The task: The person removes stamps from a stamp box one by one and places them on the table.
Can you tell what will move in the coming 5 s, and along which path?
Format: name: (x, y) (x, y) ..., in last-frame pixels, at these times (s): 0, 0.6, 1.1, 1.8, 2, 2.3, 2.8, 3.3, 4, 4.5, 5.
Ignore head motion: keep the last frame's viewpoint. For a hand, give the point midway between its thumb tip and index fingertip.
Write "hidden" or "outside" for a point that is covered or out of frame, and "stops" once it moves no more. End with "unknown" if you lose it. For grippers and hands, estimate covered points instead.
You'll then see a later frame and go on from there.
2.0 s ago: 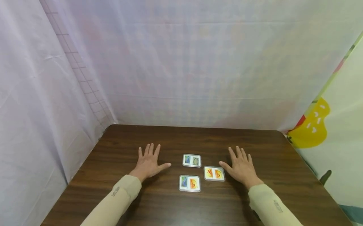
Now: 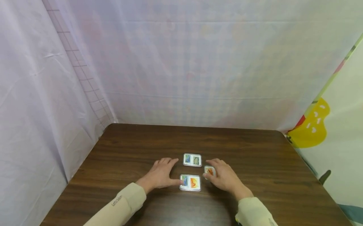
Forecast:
left hand: (186, 169) (188, 172) (189, 174) (191, 179) stops
right hand: (210, 166) (203, 175) (201, 179) (200, 180) stops

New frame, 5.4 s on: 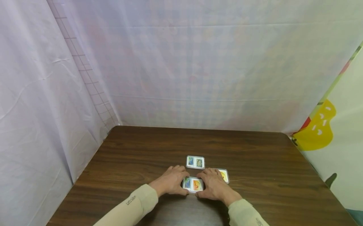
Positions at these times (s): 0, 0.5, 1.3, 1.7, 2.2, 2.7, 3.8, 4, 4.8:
clear plastic stamp box lid: (193, 185) (193, 184) (184, 180) (178, 176) (173, 174) (160, 170) (155, 165) stops
left hand: (194, 183) (193, 183) (185, 178) (180, 174) (174, 172) (163, 168) (170, 159) (177, 162) (187, 173)

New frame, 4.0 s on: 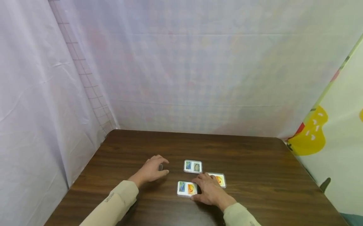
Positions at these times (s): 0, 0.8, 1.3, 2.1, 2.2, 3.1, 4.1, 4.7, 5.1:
blue-green landscape stamp: (182, 187) (182, 187) (182, 187) (182, 187) (182, 187) (182, 183) (170, 184) (169, 185) (169, 190)
left hand: (174, 166) (185, 177) (185, 181) (186, 182) (186, 181) (185, 176) (172, 179) stops

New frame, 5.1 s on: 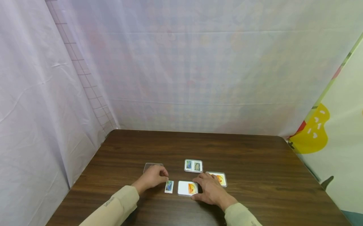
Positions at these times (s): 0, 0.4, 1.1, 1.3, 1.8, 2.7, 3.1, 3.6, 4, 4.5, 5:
left hand: (174, 177) (178, 177) (188, 178) (190, 179) (193, 180) (194, 182) (194, 181) stops

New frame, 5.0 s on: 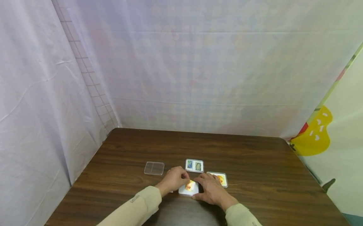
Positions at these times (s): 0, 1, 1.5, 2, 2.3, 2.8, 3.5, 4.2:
yellow-orange stamp: (190, 186) (185, 181) (171, 181) (163, 182) (161, 183) stops
left hand: (194, 179) (188, 175) (175, 176) (166, 178) (164, 178) (163, 179) (160, 172) (157, 165)

